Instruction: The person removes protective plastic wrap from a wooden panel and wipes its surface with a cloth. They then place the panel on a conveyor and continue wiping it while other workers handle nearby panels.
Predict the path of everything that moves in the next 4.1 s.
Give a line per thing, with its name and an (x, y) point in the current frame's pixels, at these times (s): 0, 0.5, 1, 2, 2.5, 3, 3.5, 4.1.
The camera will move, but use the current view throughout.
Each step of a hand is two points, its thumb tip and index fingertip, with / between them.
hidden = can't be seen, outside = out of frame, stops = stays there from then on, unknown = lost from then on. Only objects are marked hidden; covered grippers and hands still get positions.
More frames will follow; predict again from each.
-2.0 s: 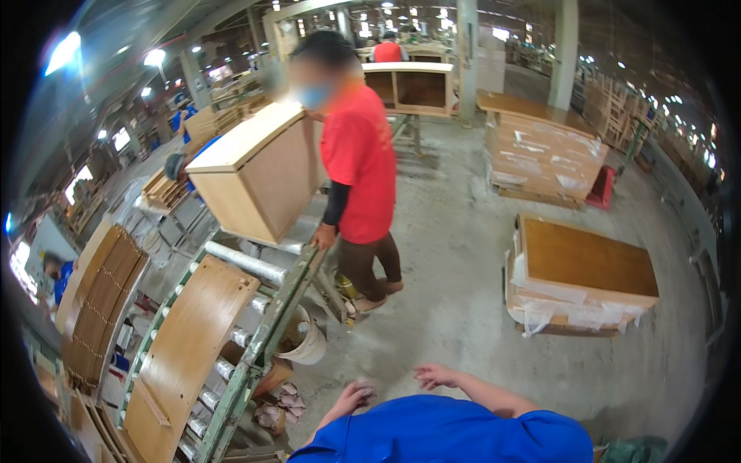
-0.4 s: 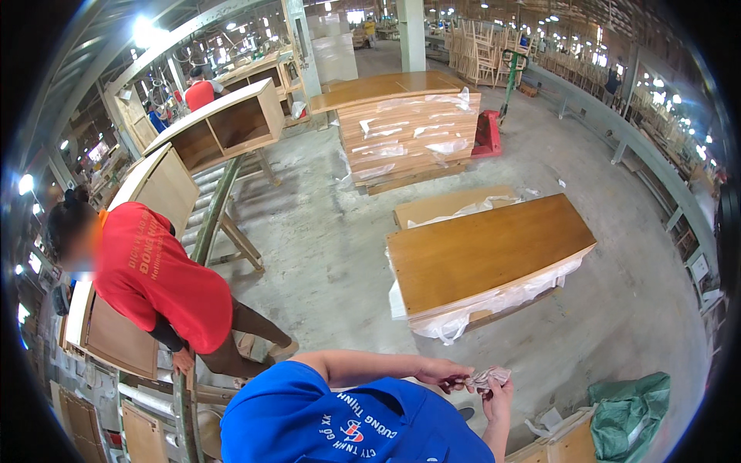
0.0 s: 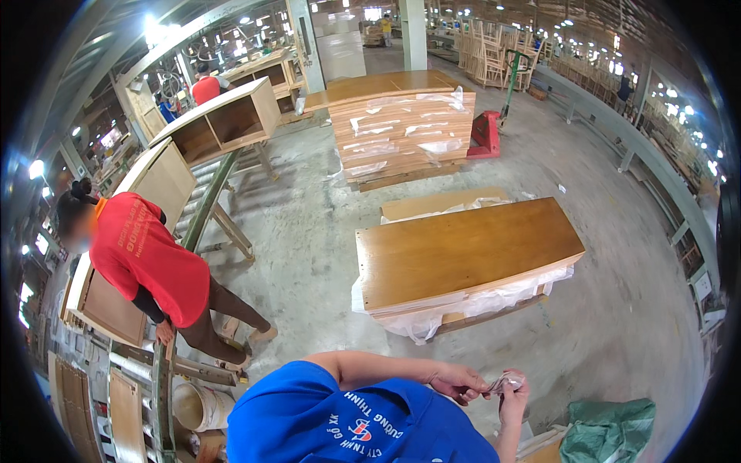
small cloth-like glue pouch: (509, 382) (520, 345) (542, 284) (518, 242) (513, 237) (500, 230) (452, 234) (386, 283)
left hand: (489, 383)/(485, 399) (506, 350)/(498, 345) (529, 293)/(529, 301) (513, 253)/(514, 263) (518, 244)/(515, 249) (508, 241)/(503, 238) (468, 285)/(461, 284) (439, 376)/(439, 377)
right hand: (503, 381)/(506, 373) (518, 344)/(515, 339) (540, 289)/(538, 282) (523, 241)/(516, 240) (516, 234)/(510, 238) (504, 232)/(494, 226) (454, 237)/(446, 233) (383, 284)/(382, 284)

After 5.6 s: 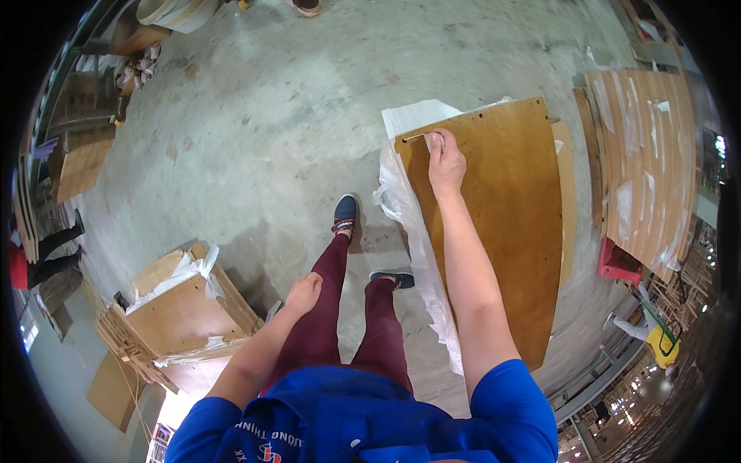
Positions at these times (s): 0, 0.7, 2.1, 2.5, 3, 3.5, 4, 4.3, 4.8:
small cloth-like glue pouch: (433, 141) (490, 126) (540, 109) (544, 112) (548, 124) (548, 128) (554, 191) (556, 220) (555, 224)
left hand: (319, 281)/(319, 279) (390, 252)/(394, 245) (464, 193)/(475, 175) (463, 192)/(475, 173) (463, 188)/(475, 170) (462, 186)/(473, 168) (462, 181)/(471, 164) stops
right hand: (434, 135)/(437, 132) (494, 120)/(495, 119) (546, 103)/(544, 105) (550, 106)/(550, 110) (553, 119)/(551, 123) (553, 124)/(550, 129) (560, 188)/(556, 192) (562, 218)/(558, 220) (561, 223)/(557, 225)

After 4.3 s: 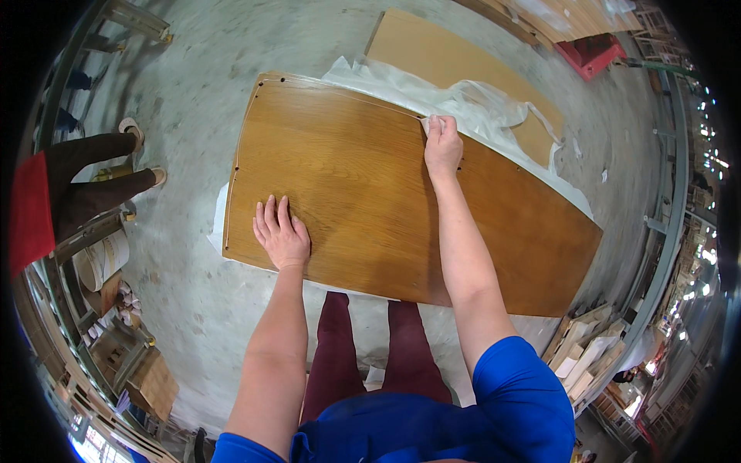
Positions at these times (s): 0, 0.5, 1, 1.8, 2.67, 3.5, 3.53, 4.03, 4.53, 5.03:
small cloth-like glue pouch: (432, 124) (436, 128) (506, 166) (522, 175) (564, 209) (589, 230) (590, 231) (593, 233) (595, 239) (595, 240)
left hand: (294, 217)/(283, 197) (291, 216)/(282, 197) (287, 213)/(277, 194) (432, 218)/(436, 202) (489, 212)/(488, 191) (485, 211)/(486, 189) (485, 211)/(486, 189) (486, 210)/(486, 188) stops
right hand: (433, 116)/(437, 120) (440, 120)/(444, 123) (511, 160)/(511, 160) (527, 171)/(526, 173) (569, 206)/(567, 210) (595, 229)/(590, 231) (596, 230)/(591, 232) (599, 232)/(595, 235) (601, 238)/(597, 242) (600, 241)/(595, 244)

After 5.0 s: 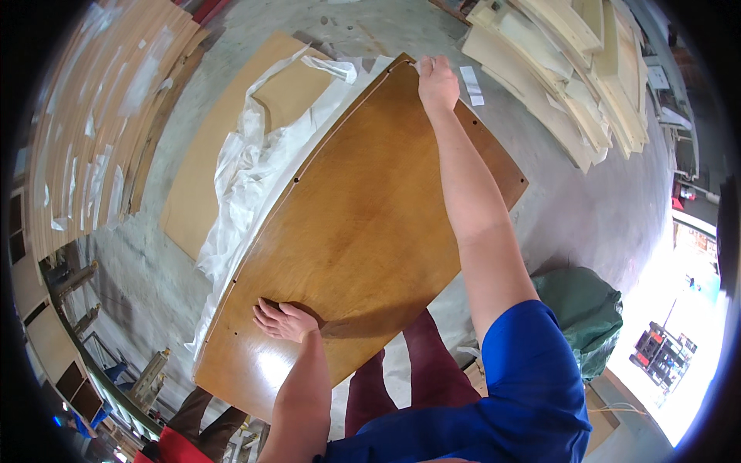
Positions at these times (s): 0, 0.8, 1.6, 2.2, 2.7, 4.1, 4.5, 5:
small cloth-like glue pouch: (423, 66) (481, 125) (521, 178) (519, 185) (459, 253) (327, 377) stops
left hand: (279, 302)/(258, 300) (275, 302)/(253, 298) (271, 301)/(250, 298) (266, 301)/(246, 298) (271, 296)/(252, 291) (269, 370)/(255, 373) unknown
right hand: (424, 58)/(433, 65) (485, 117)/(488, 123) (527, 170)/(527, 175) (524, 181)/(525, 183) (463, 259)/(456, 247) (323, 379)/(324, 373) stops

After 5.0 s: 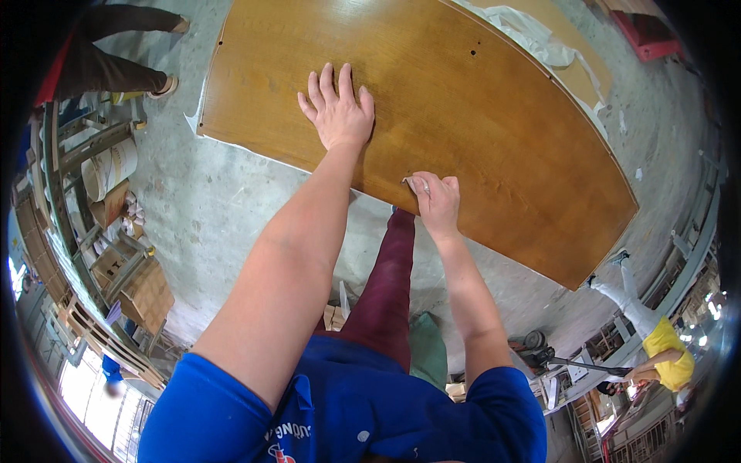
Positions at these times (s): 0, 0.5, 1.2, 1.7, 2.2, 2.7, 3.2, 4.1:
small cloth-like glue pouch: (417, 185) (450, 130) (484, 67) (493, 51) (505, 82) (423, 303) (439, 387) (263, 383)
right hand: (415, 178)/(418, 179) (451, 123)/(453, 121) (487, 60)/(487, 62) (497, 43)/(495, 46) (515, 77)/(512, 81) (430, 301)/(424, 300) (438, 389)/(447, 385) (263, 384)/(270, 388)

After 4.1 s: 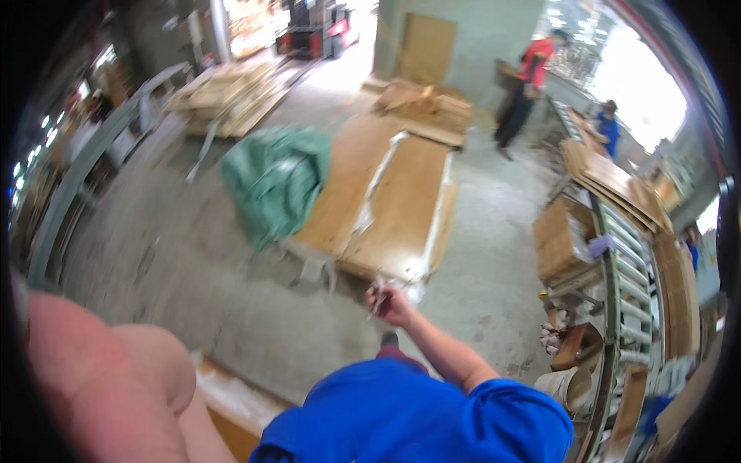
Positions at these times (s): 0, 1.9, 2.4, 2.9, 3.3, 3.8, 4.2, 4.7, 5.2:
small cloth-like glue pouch: (379, 294) (583, 287) (597, 236) (586, 181) (580, 165) (572, 154) (557, 125) hidden hidden
stack of light wooden panels with battens: (611, 185) (611, 185) (611, 185) (611, 185) (611, 185) (611, 185) (611, 185) (601, 188) (605, 199)
right hand: (380, 290)/(371, 289) (588, 288)/(586, 281) (600, 237)/(597, 233) (587, 178)/(583, 176) (580, 162)/(578, 161) (585, 157)/(586, 156) (595, 187)/(595, 190) (571, 189)/(567, 185) (585, 216)/(580, 210)

